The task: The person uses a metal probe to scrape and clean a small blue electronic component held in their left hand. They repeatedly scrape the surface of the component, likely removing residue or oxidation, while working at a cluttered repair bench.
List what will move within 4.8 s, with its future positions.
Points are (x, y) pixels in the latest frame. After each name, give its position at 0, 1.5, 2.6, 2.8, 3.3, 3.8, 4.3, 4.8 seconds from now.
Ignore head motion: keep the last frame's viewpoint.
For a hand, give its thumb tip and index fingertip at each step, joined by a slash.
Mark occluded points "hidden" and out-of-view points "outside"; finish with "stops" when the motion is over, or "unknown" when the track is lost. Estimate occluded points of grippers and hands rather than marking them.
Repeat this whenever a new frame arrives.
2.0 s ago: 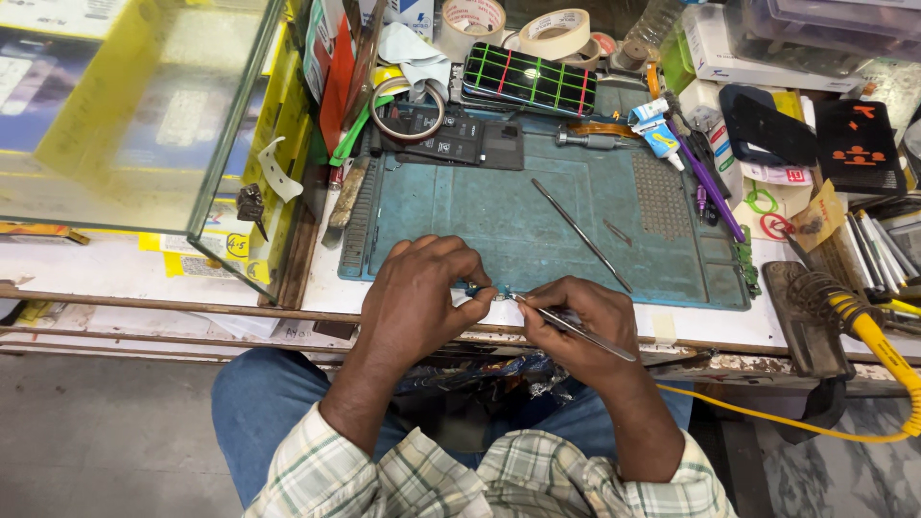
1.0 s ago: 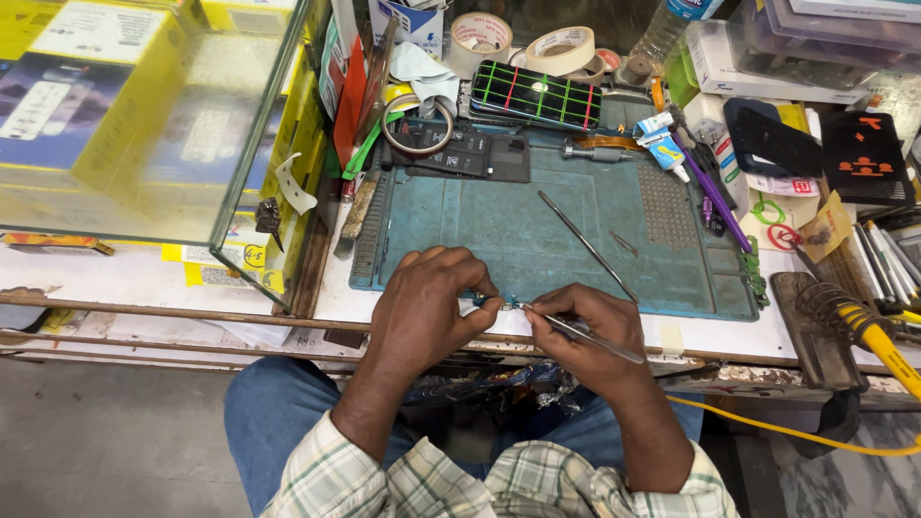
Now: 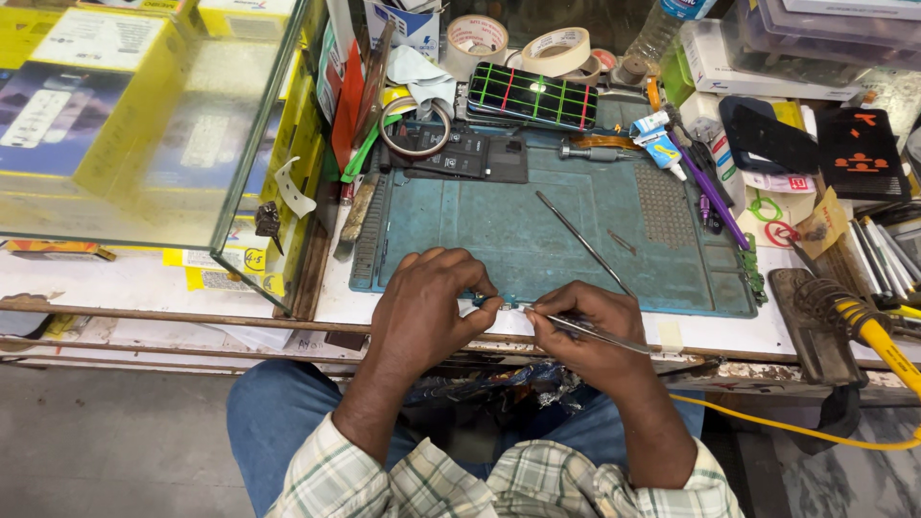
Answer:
metal tweezers: (590, 331) (587, 327) (551, 345) (551, 350) (556, 341) (555, 350) (561, 342) (678, 257)
left hand: (495, 308)/(483, 296) (492, 305)/(488, 290) (505, 307)/(503, 289) (504, 308)/(502, 287) (502, 307)/(501, 278) (504, 308)/(496, 286) stops
right hand: (530, 317)/(543, 313) (541, 307)/(551, 291) (532, 316)/(547, 311) (530, 318)/(549, 316) (532, 312)/(548, 307) (529, 317)/(549, 315) (531, 310)/(550, 307) (649, 253)/(691, 274)

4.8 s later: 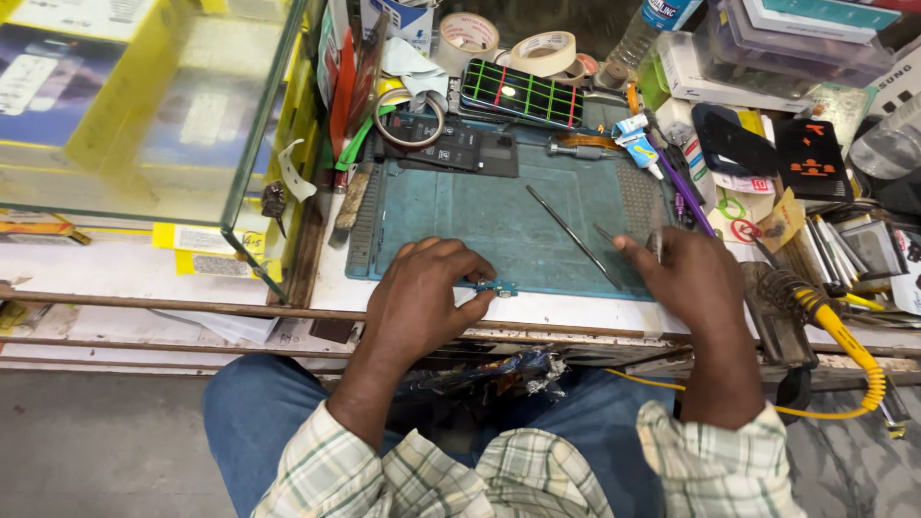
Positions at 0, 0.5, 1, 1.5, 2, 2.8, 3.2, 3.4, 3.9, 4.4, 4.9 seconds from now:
long thin metal probe: (573, 236) (568, 231) (609, 256) (595, 336) (597, 333) (600, 332) (599, 333) (602, 336) (601, 333) (600, 336) (598, 328)
right hand: (625, 247)/(663, 267) (573, 254)/(588, 245) (610, 249)/(617, 246) (546, 317)/(550, 304) (541, 319)/(543, 306) stops

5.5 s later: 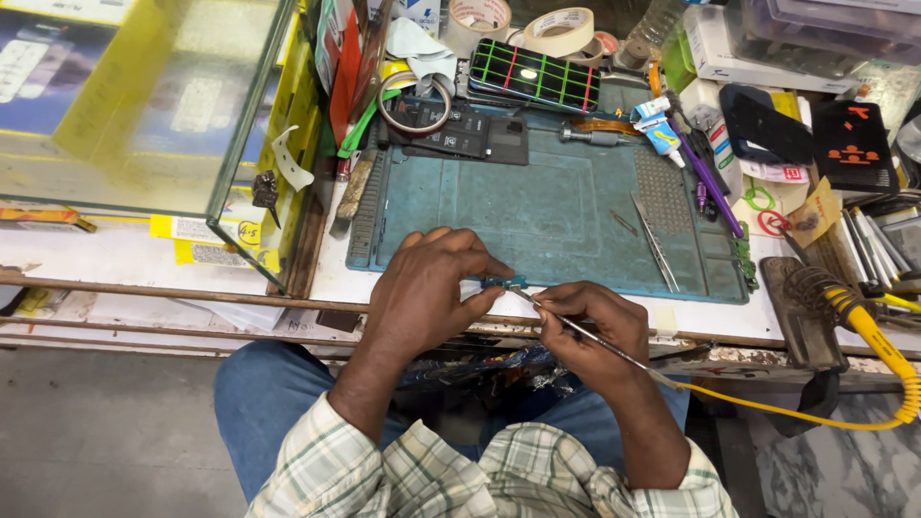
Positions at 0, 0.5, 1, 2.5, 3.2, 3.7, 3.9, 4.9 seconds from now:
small blue circuit board: (504, 282) (504, 283) (503, 282) (501, 282) (515, 247) hidden hidden (514, 250)
long thin metal probe: (596, 338) (595, 335) (596, 338) (638, 304) (672, 244) (682, 246) (680, 246) (647, 222)
left hand: (499, 298)/(503, 276) (497, 299)/(503, 279) (497, 299)/(501, 277) (495, 297)/(498, 270) (507, 254)/(520, 230) (606, 267)/(594, 257) (587, 261)/(575, 259) (494, 262)/(492, 234)
right hand: (543, 313)/(549, 306) (540, 311)/(550, 306) (539, 312)/(550, 310) (588, 280)/(584, 275) (643, 227)/(638, 212) (662, 236)/(658, 213) (662, 236)/(656, 215) (633, 240)/(639, 210)

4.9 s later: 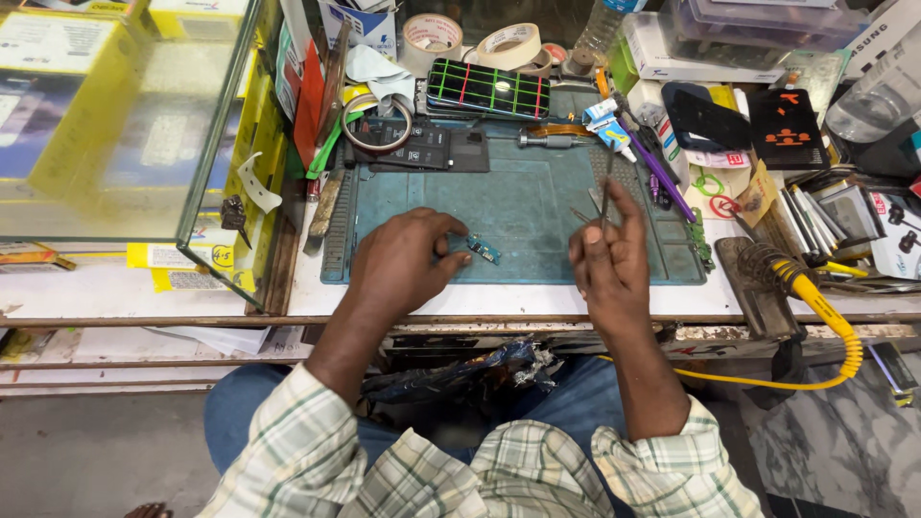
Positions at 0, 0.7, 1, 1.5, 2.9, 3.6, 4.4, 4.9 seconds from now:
long thin metal probe: (604, 213) (597, 288) (570, 296) (572, 299) (566, 304) stops
right hand: (593, 231)/(597, 202) (555, 264)/(552, 238) (530, 279)/(528, 265) (530, 286)/(528, 274) stops

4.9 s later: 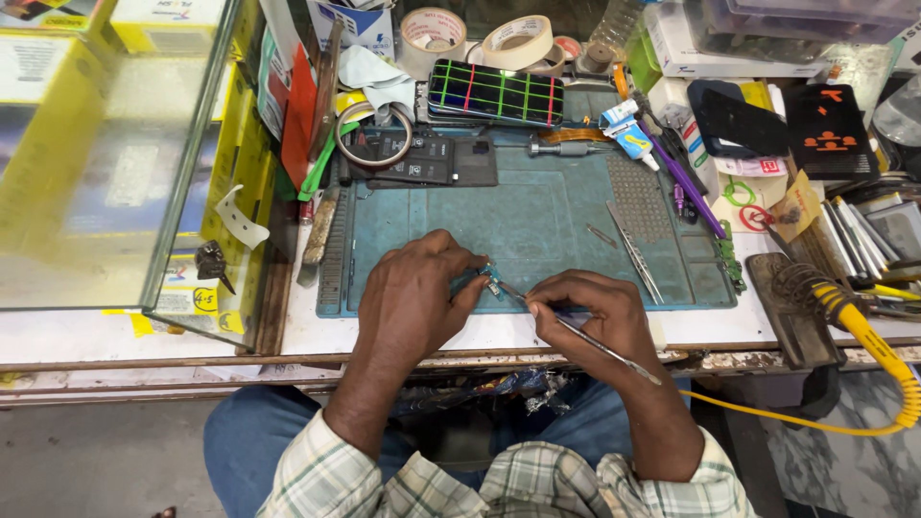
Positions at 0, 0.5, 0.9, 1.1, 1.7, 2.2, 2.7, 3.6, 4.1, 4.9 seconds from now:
long thin metal probe: (580, 334) (579, 334) (578, 333) (576, 331) (585, 333) (614, 304) (615, 302) (590, 316) (577, 319) (596, 311)
left hand: (484, 283)/(479, 265) (483, 284)/(478, 266) (484, 285)/(480, 266) (484, 282)/(480, 265) (484, 285)/(480, 263) (482, 288)/(477, 263) (486, 289)/(486, 265) (483, 286)/(476, 271) (494, 297)/(481, 282) (499, 296)/(479, 270)
right hand: (533, 310)/(532, 302) (532, 312)/(532, 302) (534, 311)/(532, 301) (531, 312)/(530, 301) (544, 310)/(541, 299) (578, 278)/(575, 267) (575, 283)/(572, 269) (547, 298)/(543, 283) (538, 308)/(534, 294) (551, 291)/(550, 279)

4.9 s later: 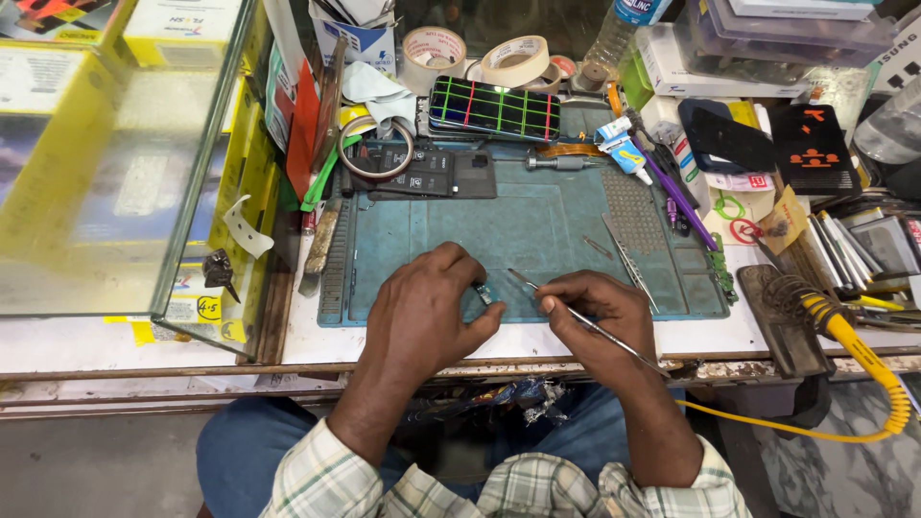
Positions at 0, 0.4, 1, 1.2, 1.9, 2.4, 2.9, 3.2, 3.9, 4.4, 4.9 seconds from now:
long thin metal probe: (590, 324) (593, 322) (583, 346) (581, 351) (572, 354) (581, 354) (584, 350) (578, 352) (583, 351) (582, 351) (591, 350)
left hand: (495, 309)/(476, 284) (474, 302)/(473, 277) (481, 306)/(487, 285) stops
right hand: (546, 304)/(545, 292) (548, 304)/(547, 286) (541, 331)/(539, 316) (537, 331)/(537, 318) (533, 335)/(532, 317) (535, 334)/(534, 319) (540, 331)/(539, 318) (534, 332)/(535, 318) (537, 331)/(537, 317) stops

